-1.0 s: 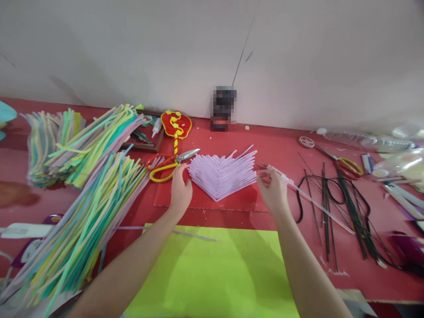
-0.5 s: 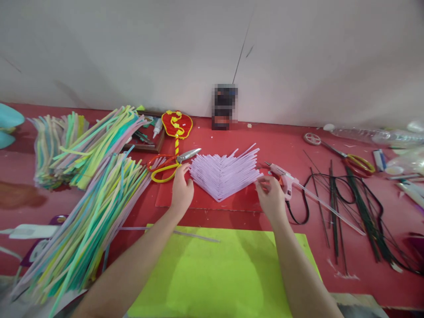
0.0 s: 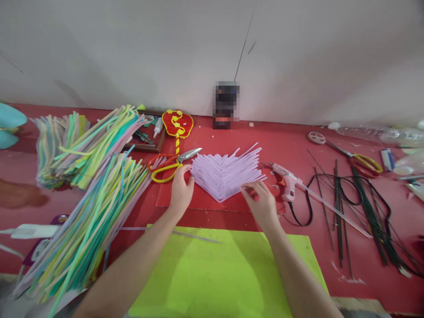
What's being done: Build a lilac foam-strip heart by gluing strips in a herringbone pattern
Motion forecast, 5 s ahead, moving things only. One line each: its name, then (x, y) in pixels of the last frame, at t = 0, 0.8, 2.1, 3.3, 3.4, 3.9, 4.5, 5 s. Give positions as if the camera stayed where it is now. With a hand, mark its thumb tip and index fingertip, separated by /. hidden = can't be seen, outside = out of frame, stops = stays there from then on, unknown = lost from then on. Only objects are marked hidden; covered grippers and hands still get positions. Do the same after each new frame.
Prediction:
left hand: (191, 177)/(191, 166) (192, 179)/(197, 171) (215, 199)/(220, 196) (216, 202)/(218, 196) stops
right hand: (243, 189)/(242, 189) (222, 201)/(221, 197) stops

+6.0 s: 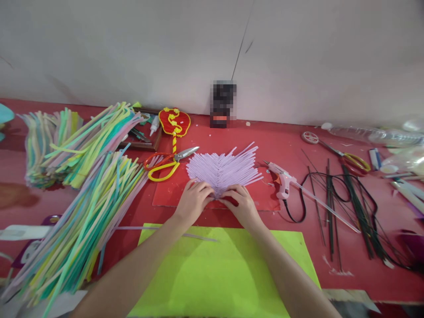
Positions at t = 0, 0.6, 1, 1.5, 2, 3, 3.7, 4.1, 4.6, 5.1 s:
pink hot glue gun: (282, 177) (283, 176) (293, 173) (268, 191) (249, 199) (248, 198) (247, 199) (250, 199) (256, 199) (262, 198)
right hand: (223, 198)/(221, 197) (282, 181)/(285, 187) (291, 178)/(293, 186) (261, 202)/(275, 199) (243, 210)/(257, 205) (246, 212)/(255, 206) (245, 212)/(253, 206) (247, 212)/(256, 206) (252, 212)/(261, 208) (256, 211)/(266, 208)

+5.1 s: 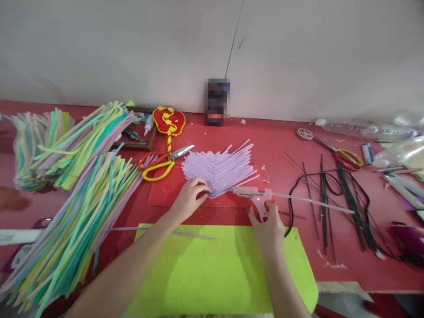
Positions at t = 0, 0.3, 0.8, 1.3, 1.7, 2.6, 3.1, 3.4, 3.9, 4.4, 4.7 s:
pink hot glue gun: (256, 195) (259, 195) (262, 194) (265, 193) (268, 193) (290, 180) stops
right hand: (251, 208)/(261, 204) (253, 207)/(263, 204) (257, 206)/(267, 202) (259, 206)/(269, 203) (260, 204)/(271, 201) (284, 183)/(300, 184) (234, 187)/(230, 183) (236, 183)/(231, 184) (236, 183)/(231, 184) (237, 183)/(232, 183) (250, 180)/(245, 180)

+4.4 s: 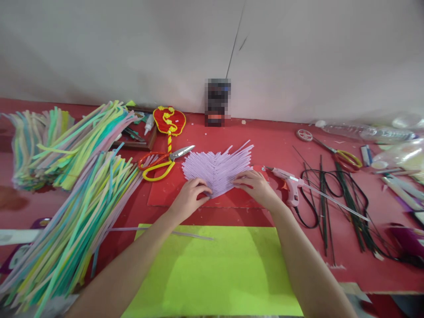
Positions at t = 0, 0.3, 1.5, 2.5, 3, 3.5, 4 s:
left hand: (209, 197)/(212, 194) (208, 197)/(211, 194) (208, 196)/(211, 194) (206, 196)/(211, 194) (206, 195)/(210, 194) (206, 192)/(211, 191) (190, 181)/(196, 175)
right hand: (237, 184)/(232, 184) (250, 180)/(245, 181) (251, 178)/(241, 177) (218, 199)/(211, 197) (217, 198)/(212, 197) (291, 180)/(294, 184) (287, 183)/(294, 188)

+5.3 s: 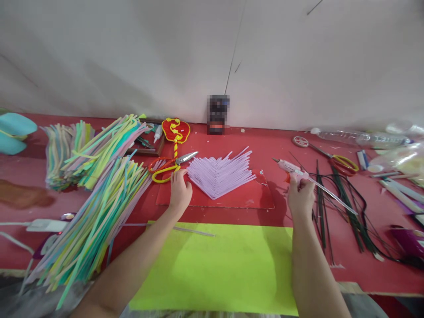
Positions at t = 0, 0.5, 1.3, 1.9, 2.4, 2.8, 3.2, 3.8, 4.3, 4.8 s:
pink hot glue gun: hidden (294, 172) (249, 172) (219, 182) (216, 180) (215, 180) (215, 180) (217, 180) (219, 182) (220, 183)
left hand: (185, 183)/(189, 171) (188, 182)/(191, 173) (194, 182)/(196, 177) stops

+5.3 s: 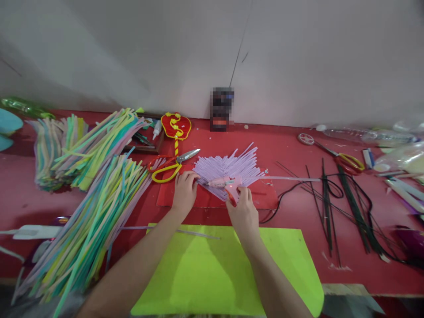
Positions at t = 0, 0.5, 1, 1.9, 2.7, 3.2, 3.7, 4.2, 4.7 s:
pink hot glue gun: (227, 184) (227, 184) (228, 185) (230, 187) (235, 190) (234, 190) (233, 189) (236, 191) (239, 194)
left hand: (194, 182)/(200, 179) (197, 184)/(201, 179) (198, 185)/(201, 179) (199, 186)/(201, 179) (199, 186)/(201, 179) (201, 187)/(201, 179) stops
right hand: (231, 198)/(234, 192) (231, 199)/(235, 192) (231, 200)/(236, 194) (234, 202)/(238, 195) (237, 205)/(241, 200) (237, 205)/(241, 200) (235, 204)/(238, 199) (238, 205)/(241, 200) (241, 208)/(244, 203)

